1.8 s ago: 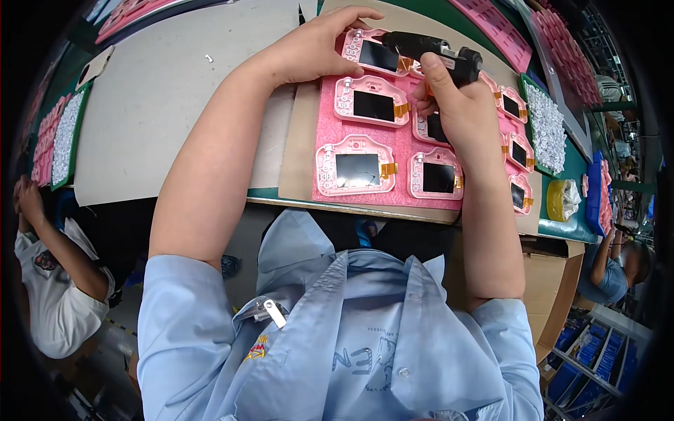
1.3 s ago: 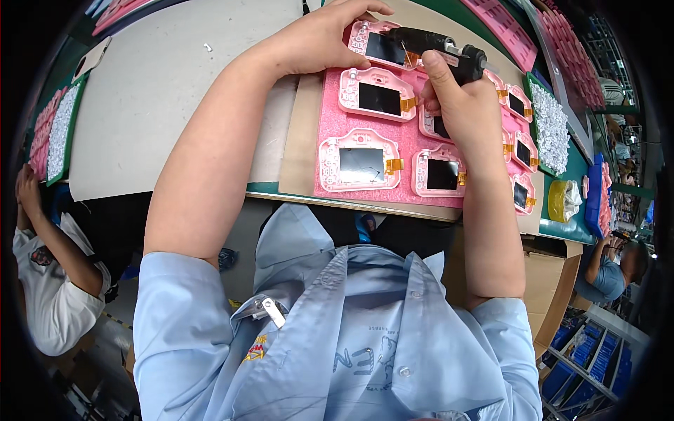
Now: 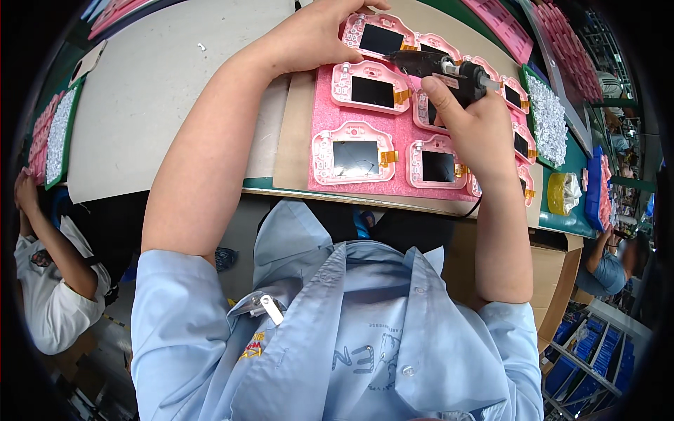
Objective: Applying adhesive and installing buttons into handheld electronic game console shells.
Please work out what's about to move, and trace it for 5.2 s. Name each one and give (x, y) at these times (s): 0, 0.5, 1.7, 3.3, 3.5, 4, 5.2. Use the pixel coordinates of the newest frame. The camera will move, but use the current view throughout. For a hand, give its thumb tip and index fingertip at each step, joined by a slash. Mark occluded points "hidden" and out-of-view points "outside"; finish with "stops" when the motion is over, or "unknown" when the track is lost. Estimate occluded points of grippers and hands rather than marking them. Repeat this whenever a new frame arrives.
black hot glue gun: (444, 71) (440, 63) (502, 86) (488, 95) (488, 95) (492, 75) (516, 91)
left hand: (359, 56)/(384, 14) (358, 58)/(383, 16) (409, 61)/(436, 32) (420, 64)/(442, 37) (420, 64)/(442, 37) (418, 66)/(438, 34) (450, 78)/(475, 55)
right hand: (422, 81)/(435, 99) (420, 76)/(436, 91) (494, 88)/(480, 104) (473, 100)/(477, 116) (471, 100)/(477, 116) (478, 85)/(481, 101) (505, 95)/(498, 119)

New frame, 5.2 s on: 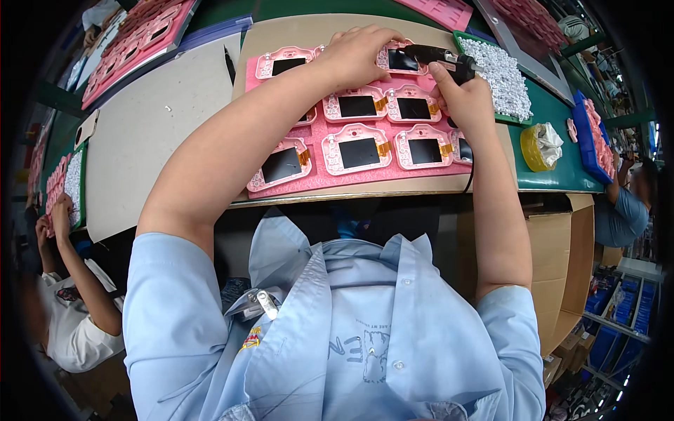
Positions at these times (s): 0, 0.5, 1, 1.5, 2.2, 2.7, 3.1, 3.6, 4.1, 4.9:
black hot glue gun: (442, 59) (439, 58) (445, 66) (449, 76) (472, 59) (510, 87) (493, 79) (479, 69) (478, 69) (481, 87)
right hand: (431, 66)/(436, 93) (429, 66)/(433, 78) (431, 74)/(440, 95) (437, 85)/(448, 102) (460, 62)/(454, 81) (511, 88)/(495, 98) (483, 81)/(476, 102) (467, 72)/(468, 100) (467, 71)/(467, 99) (469, 92)/(477, 116)

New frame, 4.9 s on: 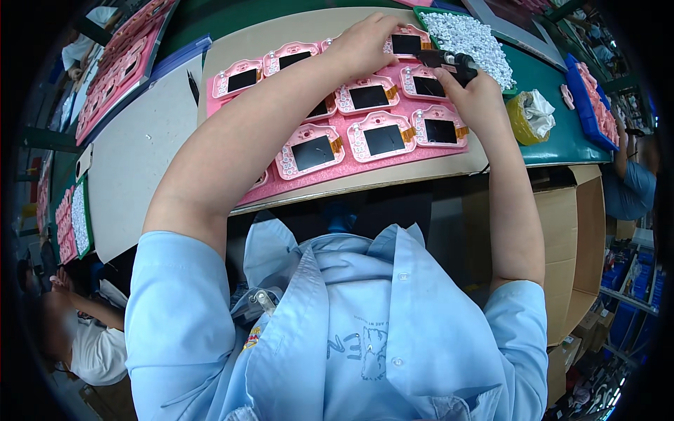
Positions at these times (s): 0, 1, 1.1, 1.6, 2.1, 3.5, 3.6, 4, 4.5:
black hot glue gun: (449, 61) (509, 58) (526, 67) (544, 106) (550, 114) stops
left hand: (390, 52)/(400, 26) (394, 49)/(401, 21) (394, 43)/(399, 16) (342, 90)/(352, 72) (194, 165)/(196, 148) (211, 131)/(211, 119) (213, 130)/(213, 118) (213, 127)/(212, 112) (206, 130)/(200, 110)
right hand: (435, 68)/(451, 93) (518, 52)/(498, 57) (541, 68)/(522, 72) (547, 103)/(546, 119) (549, 153)/(545, 150) (469, 104)/(457, 105) (465, 102)/(453, 103) (451, 102)/(444, 97) (451, 96)/(443, 87)

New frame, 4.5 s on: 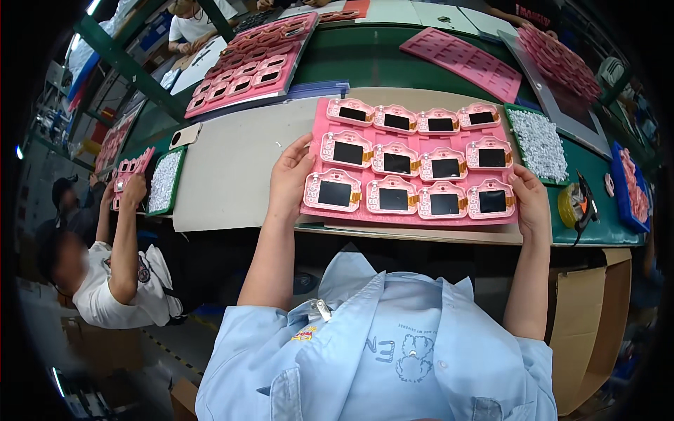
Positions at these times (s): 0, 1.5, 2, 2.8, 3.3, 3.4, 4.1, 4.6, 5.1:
pink foam tray of console shells: (417, 163) (412, 133) (251, 253) stops
pink foam tray of console shells: (131, 175) (131, 175) (342, 214) (409, 291) (377, 360) (380, 361) (393, 357) stops
pink console shell with screen: hidden hidden hidden (369, 332) (373, 339) (373, 339) (404, 346) (404, 363) (397, 374)
left hand: (312, 155)/(310, 137) (362, 152)/(354, 130) (407, 372)/(405, 356) (310, 327)/(307, 308) (354, 361)/(364, 349) (354, 360)/(364, 349) (384, 356)/(392, 338) (389, 370)/(394, 350) (395, 379)/(404, 376)
right hand: (511, 175)/(507, 166) (520, 227)/(513, 214) (429, 329)/(422, 328) (479, 347)/(475, 341) (475, 367)/(473, 359) stops

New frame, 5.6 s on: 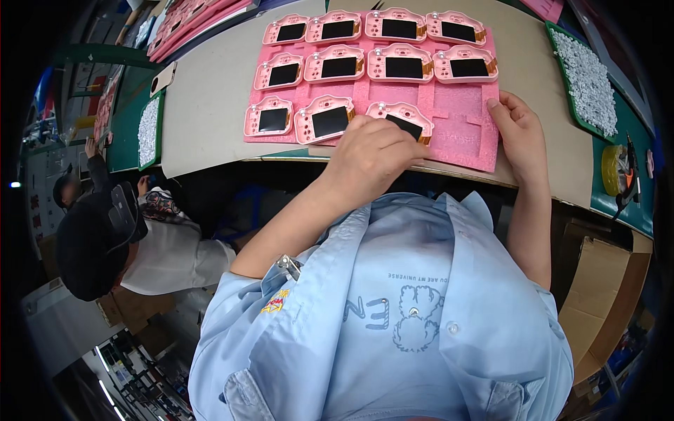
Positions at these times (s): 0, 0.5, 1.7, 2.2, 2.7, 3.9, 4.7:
pink foam tray of console shells: (371, 86) (375, 87) (371, 82) (371, 82) (376, 88) (409, 80) (394, 76)
pink console shell with screen: (400, 124) (405, 113) (434, 129) stops
pink console shell with screen: hidden hidden (207, 106) (443, 120) (494, 142) stops
black tweezers: (378, 5) (378, 5) (378, 5) (378, 5) (378, 5) hidden (244, 23)
left hand: (410, 160)/(420, 152) (413, 148)/(426, 136) (216, 120)/(213, 105) (400, 167)/(416, 151) (254, 103)/(252, 89) (408, 7)/(387, 4) (241, 37)/(236, 26)
right hand: (490, 104)/(483, 96) (493, 108)/(488, 98) (527, 115)/(528, 101) (466, 122)/(461, 93) (506, 119)/(511, 107) (524, 124)/(521, 119) (516, 120)/(512, 116)

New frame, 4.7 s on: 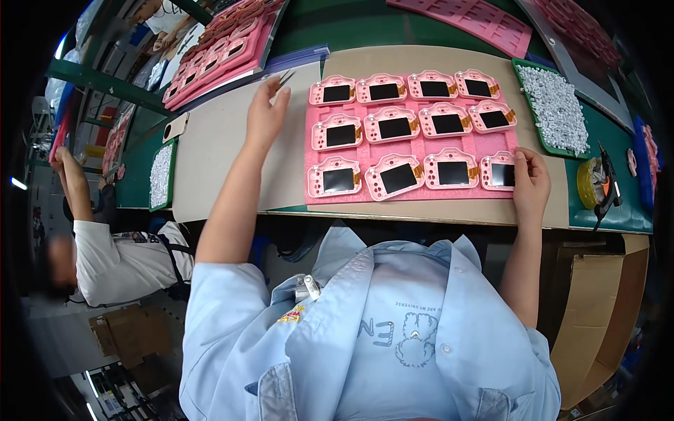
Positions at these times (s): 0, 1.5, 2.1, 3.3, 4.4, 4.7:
pink foam tray of console shells: (417, 133) (415, 138) (415, 136) (337, 136) stops
black tweezers: (284, 79) (256, 91) stops
handful of white plastic buttons: hidden hidden (526, 64) (364, 144) (362, 153) (352, 154)
small white button piece: hidden hidden hidden hidden (354, 130) (368, 117)
left hand: (283, 91)/(277, 80) (298, 137)/(299, 111) (297, 135)/(308, 123) (345, 125)/(371, 128) (343, 134)/(358, 124) (335, 135)/(348, 122)
right hand: (519, 155)/(516, 152) (529, 93)/(537, 88) (518, 65)/(536, 67) (350, 135)/(363, 132) (356, 139)/(352, 118) (367, 126)/(360, 103)

